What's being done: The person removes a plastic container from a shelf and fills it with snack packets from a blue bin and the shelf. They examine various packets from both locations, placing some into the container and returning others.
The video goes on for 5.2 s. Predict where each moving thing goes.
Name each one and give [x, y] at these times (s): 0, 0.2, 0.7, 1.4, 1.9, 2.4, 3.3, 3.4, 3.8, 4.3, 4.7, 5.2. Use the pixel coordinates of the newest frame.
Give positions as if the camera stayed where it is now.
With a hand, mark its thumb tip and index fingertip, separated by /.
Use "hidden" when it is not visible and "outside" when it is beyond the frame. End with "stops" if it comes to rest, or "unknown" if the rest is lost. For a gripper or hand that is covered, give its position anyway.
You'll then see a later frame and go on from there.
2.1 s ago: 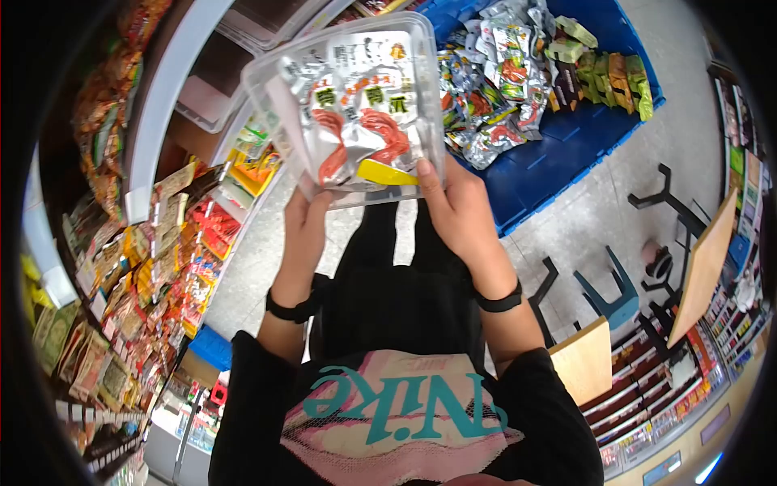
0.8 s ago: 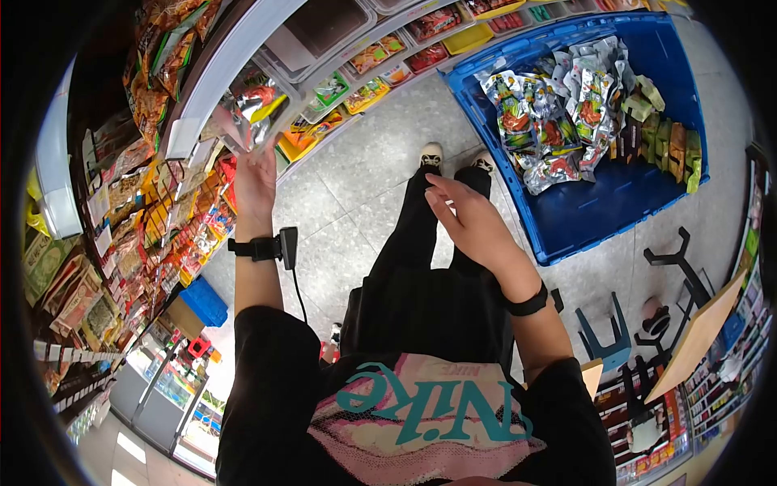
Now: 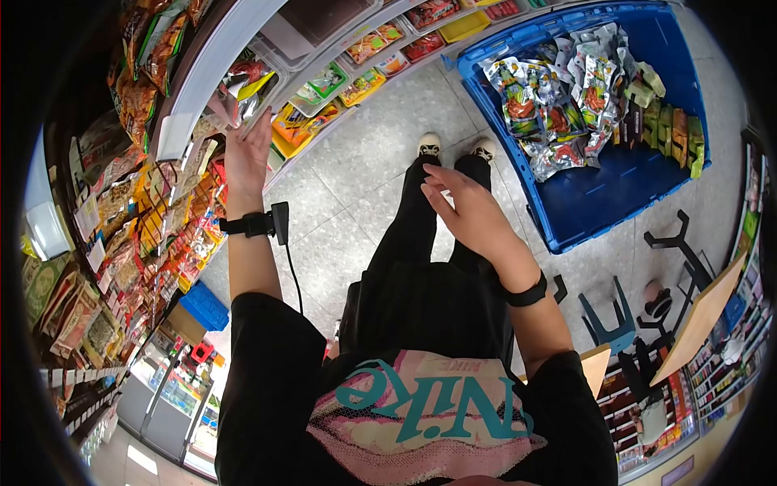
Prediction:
clear plastic container with red label: [310, 22] [310, 22] [310, 22] [310, 22] [310, 22] [299, 26] [304, 24] [304, 25] [314, 26] [346, 15] [357, 37] [368, 55]
left hand: [239, 125]/[254, 112] [250, 134]/[270, 120] [464, 141]/[474, 128] [441, 132]/[449, 114] [345, 46]/[355, 45] [309, 39]/[340, 28] [315, 42]/[338, 21] [315, 44]/[338, 22] [340, 25]/[364, 11] [354, 56]/[368, 46] [369, 104]/[372, 89] [372, 116]/[378, 100]
right hand: [429, 190]/[432, 171] [431, 192]/[434, 172] [521, 166]/[520, 156] [521, 130]/[534, 141] stops

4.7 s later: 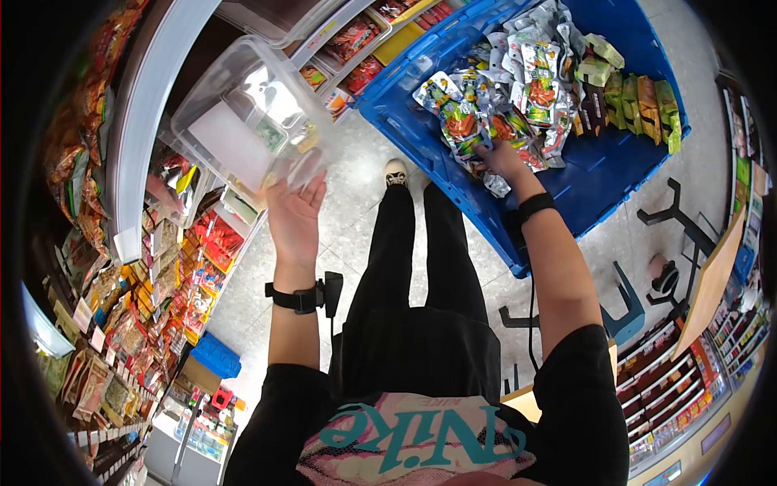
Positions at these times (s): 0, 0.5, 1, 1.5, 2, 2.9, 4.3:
clear plastic container with red label: [249, 115] [264, 129] [276, 148] [306, 194] [303, 198] [345, 206] [356, 231]
silver, green and orange snack packets: [458, 119] [458, 119] [458, 119] [466, 126] [489, 126] [349, 223] [343, 224]
left hand: [279, 178]/[285, 156] [286, 188]/[295, 165] [295, 209]/[304, 185] [305, 244]/[314, 219] [299, 251]/[305, 224] [319, 250]/[320, 233] [318, 253]/[324, 236]
right hand: [472, 145]/[481, 152] [474, 145]/[482, 149] [474, 143]/[483, 147] [492, 145]/[488, 149] [514, 176]/[505, 166] [392, 242]/[397, 239] [369, 214]/[353, 180]

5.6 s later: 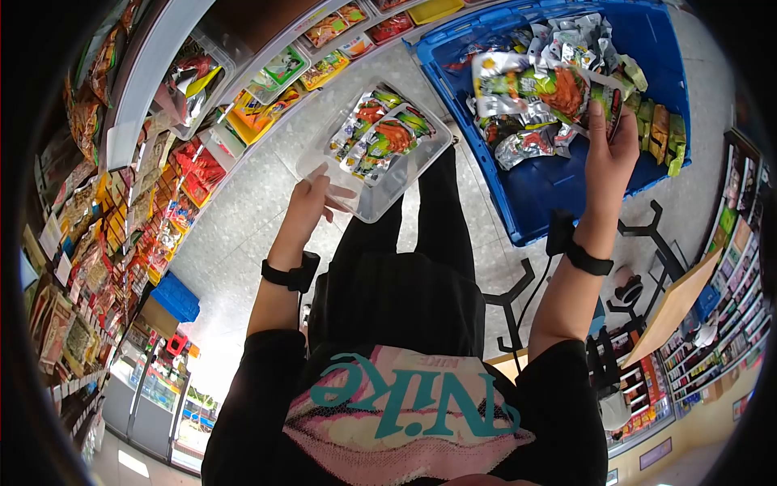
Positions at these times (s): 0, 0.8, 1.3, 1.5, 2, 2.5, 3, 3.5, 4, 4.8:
clear plastic container with red label: [379, 149] [386, 156] [392, 157] [393, 157] [395, 155] [385, 156] [384, 155] [387, 153] [393, 153] [394, 154]
silver, green and orange snack packet: [549, 91] [377, 135] [378, 136] [378, 136] [380, 133] [376, 132] [371, 129] [371, 128] [378, 127] [378, 128]
silver, green and orange snack packet: [570, 81] [570, 81] [570, 81] [571, 81] [601, 102] [395, 167] [374, 160] [397, 152] [409, 146] [409, 146]
left hand: [325, 177]/[327, 167] [330, 179]/[338, 167] [333, 182]/[340, 167] [335, 183]/[342, 168] [339, 181]/[343, 168] [334, 181]/[337, 167] [330, 181]/[331, 166] [333, 180]/[335, 163] [344, 177]/[343, 162] [345, 179]/[342, 167]
right hand: [597, 104]/[597, 100] [463, 125]/[463, 95] [562, 108]/[551, 116] [560, 106]/[555, 113] [606, 131]/[609, 132] [433, 147]/[425, 132] [431, 144]/[427, 125] [549, 122]/[560, 114] [536, 132]/[542, 126] [490, 128]/[479, 108]

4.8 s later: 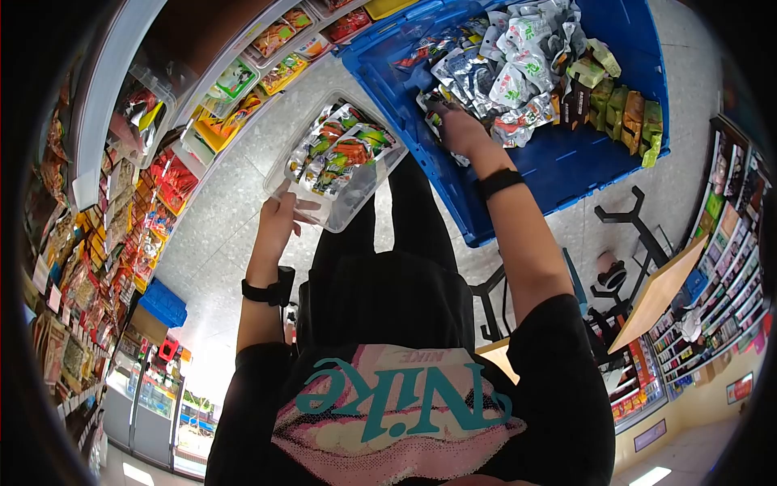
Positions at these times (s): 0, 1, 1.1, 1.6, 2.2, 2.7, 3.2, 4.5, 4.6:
clear plastic container with red label: [340, 162] [334, 166] [333, 167] [320, 170] [322, 176] [330, 173] [336, 168] [325, 165] [324, 164]
silver, green and orange snack packet: [345, 157] [334, 167] [333, 167] hidden hidden hidden hidden hidden hidden
silver, green and orange snack packet: hidden [494, 94] [492, 95] [325, 172] [316, 159] [322, 155] [325, 151] [302, 145] [301, 142]
silver, green and orange snack packet: hidden hidden hidden hidden hidden hidden [437, 115] [336, 148] [318, 159]
left hand: [291, 192]/[291, 178] [283, 196]/[286, 180] [281, 196]/[285, 180] [274, 198]/[278, 181] [273, 204]/[278, 187] [279, 199]/[281, 186] [284, 197]/[285, 185] [273, 192]/[279, 180] [271, 193]/[276, 180]
right hand: [442, 125]/[430, 105] [532, 119]/[533, 117] [536, 123]/[533, 120] [368, 157]/[370, 150] [343, 160]/[348, 135] [467, 140]/[462, 134] [438, 138]/[428, 125] [376, 166]/[365, 148] [351, 184]/[338, 165]

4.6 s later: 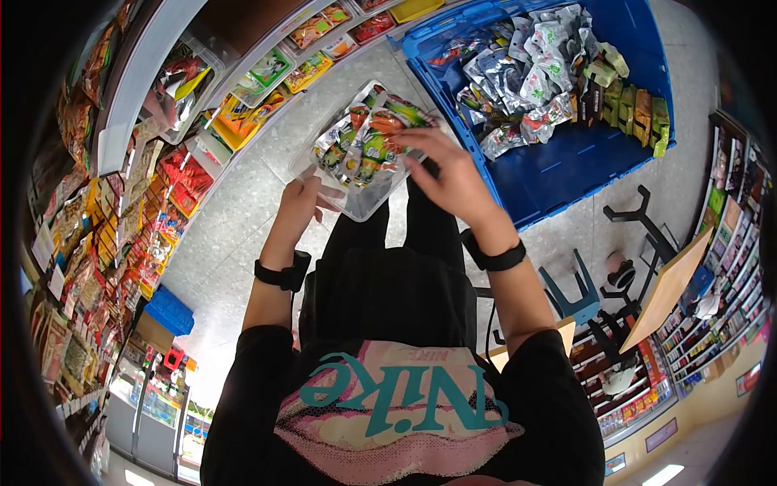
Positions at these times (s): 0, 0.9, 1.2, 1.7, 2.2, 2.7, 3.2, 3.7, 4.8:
clear plastic container with red label: [369, 151] [359, 148] [358, 151] [363, 147] [369, 142] [364, 145] [359, 149] [333, 124] [275, 43]
silver, green and orange snack packet: [381, 135] [369, 145] [368, 146] [373, 141] [387, 139] [391, 139] [379, 146] [356, 115] [299, 18]
silver, green and orange snack packet: hidden hidden [463, 104] [478, 79] [376, 107] [359, 120] [348, 130] [314, 110] [253, 41]
left hand: [315, 175]/[316, 166] [308, 177]/[309, 166] [311, 179]/[312, 171] [315, 173]/[313, 165] [316, 169]/[323, 160] [312, 175]/[317, 160] [312, 175]/[322, 169] [293, 164]/[313, 162] [282, 98]/[298, 84]
right hand: [412, 161]/[402, 141] [480, 111]/[465, 97] [464, 126]/[449, 104] [494, 121]/[485, 94] [407, 186]/[371, 155] [391, 183]/[358, 167] [397, 137]/[383, 109] [414, 144]/[394, 117] [470, 146]/[458, 132]

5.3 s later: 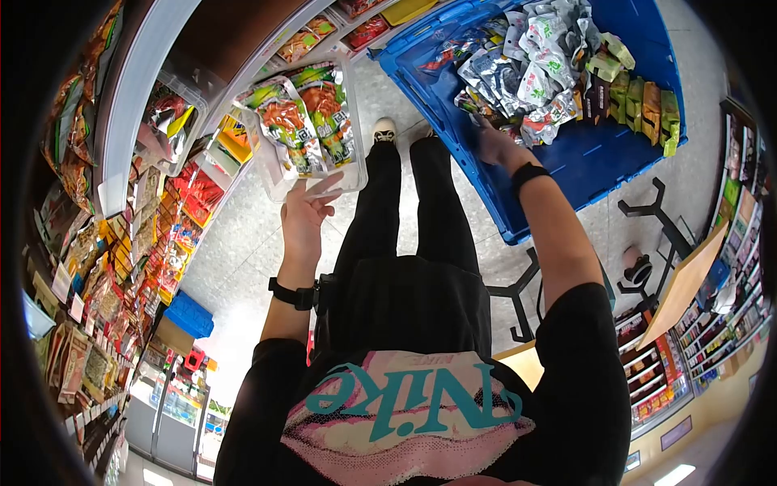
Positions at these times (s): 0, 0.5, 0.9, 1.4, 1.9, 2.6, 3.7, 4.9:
clear plastic container with red label: [306, 131] [306, 130] [312, 129] [322, 130] [316, 131] [335, 141] [327, 146] [321, 170]
silver, green and orange snack packet: [328, 112] [326, 113] [334, 111] [345, 112] hidden hidden hidden hidden
silver, green and orange snack packet: [287, 124] [289, 126] [294, 122] [304, 120] [292, 119] [313, 124] [307, 127] [297, 151]
silver, green and red snack packet: hidden hidden [465, 104] [442, 104] [330, 138] [344, 153] [367, 130] [536, 152]
left hand: [299, 179]/[321, 169] [303, 180]/[322, 169] [305, 179]/[326, 170] [310, 178]/[331, 171] [304, 178]/[326, 176] [310, 186]/[327, 184] [299, 188]/[314, 182] [270, 234]/[289, 228]
right hand: [487, 150]/[478, 145] [486, 144]/[481, 118] [486, 152]/[476, 136] [472, 203]/[465, 162] [361, 233]/[345, 203] [383, 130]/[386, 102] [438, 114]/[431, 107] [561, 174]/[563, 172]

